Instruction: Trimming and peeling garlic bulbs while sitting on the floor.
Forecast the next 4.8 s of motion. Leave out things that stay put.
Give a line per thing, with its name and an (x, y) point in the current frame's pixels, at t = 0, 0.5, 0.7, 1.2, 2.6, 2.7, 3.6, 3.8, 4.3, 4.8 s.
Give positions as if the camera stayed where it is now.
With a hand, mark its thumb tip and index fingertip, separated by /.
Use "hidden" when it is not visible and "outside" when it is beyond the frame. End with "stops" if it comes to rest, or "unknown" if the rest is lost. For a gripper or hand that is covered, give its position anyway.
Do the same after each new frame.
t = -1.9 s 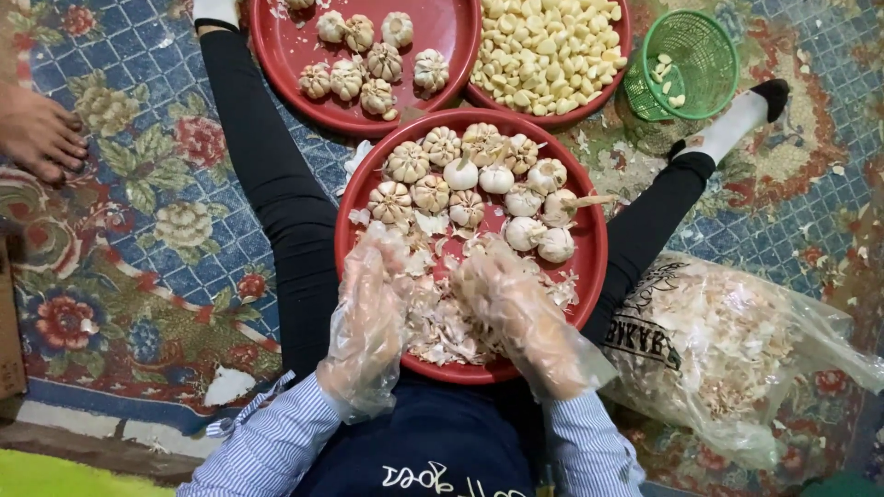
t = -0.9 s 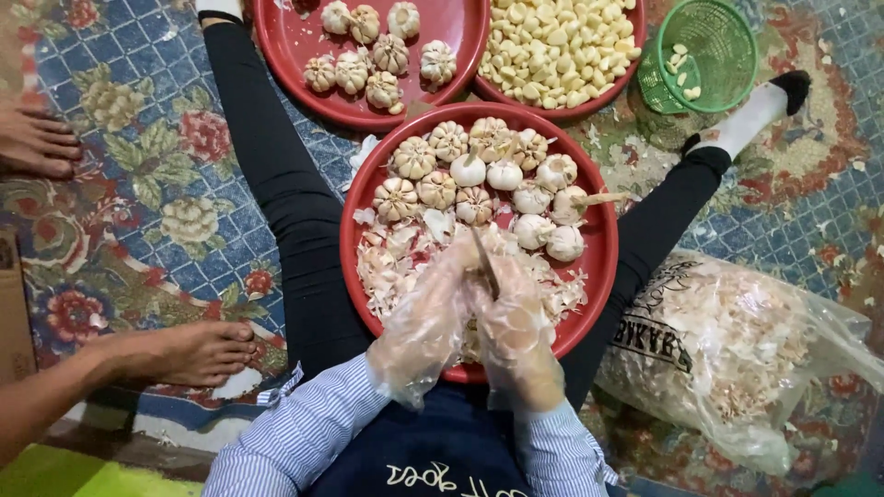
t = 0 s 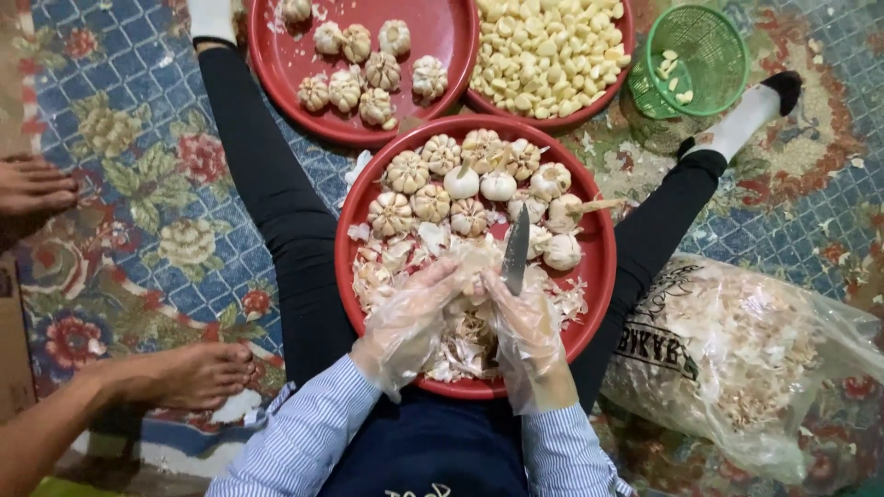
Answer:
small paring knife: (515, 254) (477, 271) (483, 274) (484, 263) (485, 267) (494, 268) (491, 271) (483, 275) (480, 277) (487, 269)
garlic clove: (475, 283) (461, 269) (469, 278) (472, 271) (473, 277) (479, 274) (470, 266) (470, 273) (469, 275) (473, 280)
left hand: (463, 275)/(469, 268) (439, 270)/(447, 251) (459, 281)/(467, 268) (463, 282)/(472, 276) (478, 294)/(486, 270) (467, 283)/(475, 272) (466, 286)/(475, 262) (472, 289)/(486, 267) (466, 297)/(476, 262) (462, 294)/(460, 256)
right hand: (477, 286)/(478, 271) (466, 292)/(463, 261) (464, 285)/(478, 246) (467, 290)/(479, 239) (486, 295)/(476, 254) (470, 298)/(476, 260) (470, 298)/(478, 255) (469, 302)/(474, 258) (469, 311)/(466, 260) (475, 310)/(486, 253)

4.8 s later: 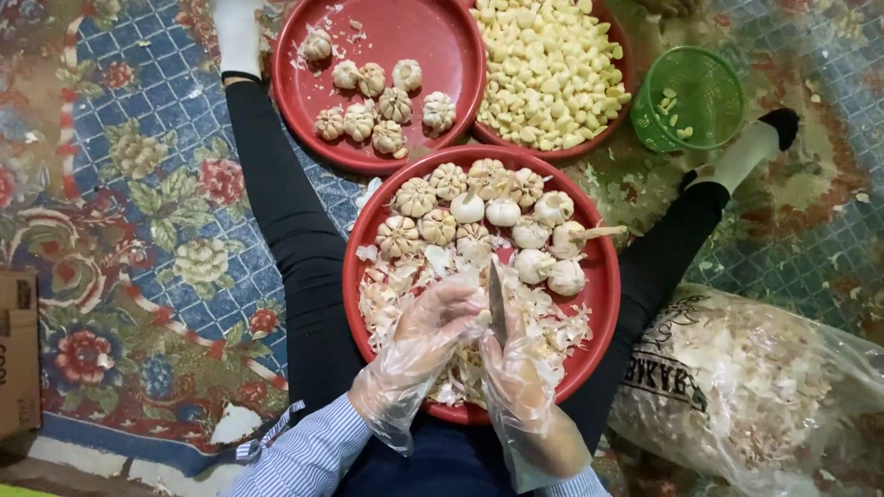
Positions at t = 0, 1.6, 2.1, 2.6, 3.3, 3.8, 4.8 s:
small paring knife: (497, 305) (502, 306) (489, 312) (493, 306) (511, 306) (514, 307) (521, 309)
garlic clove: (483, 315) (484, 315) (481, 307) (480, 310) (469, 306) (462, 315) (470, 329)
left hand: (472, 329)/(472, 292) (472, 335)/(464, 324) (483, 332)/(488, 307) (471, 325)/(489, 301) (466, 311)/(470, 300) (459, 322)/(465, 317) (460, 336)/(477, 326)
right hand: (486, 345)/(496, 289) (503, 335)/(496, 306) (480, 338)/(473, 295) (485, 337)/(483, 304) (485, 338)/(495, 304) (472, 357)/(459, 310) (506, 335)/(502, 313)

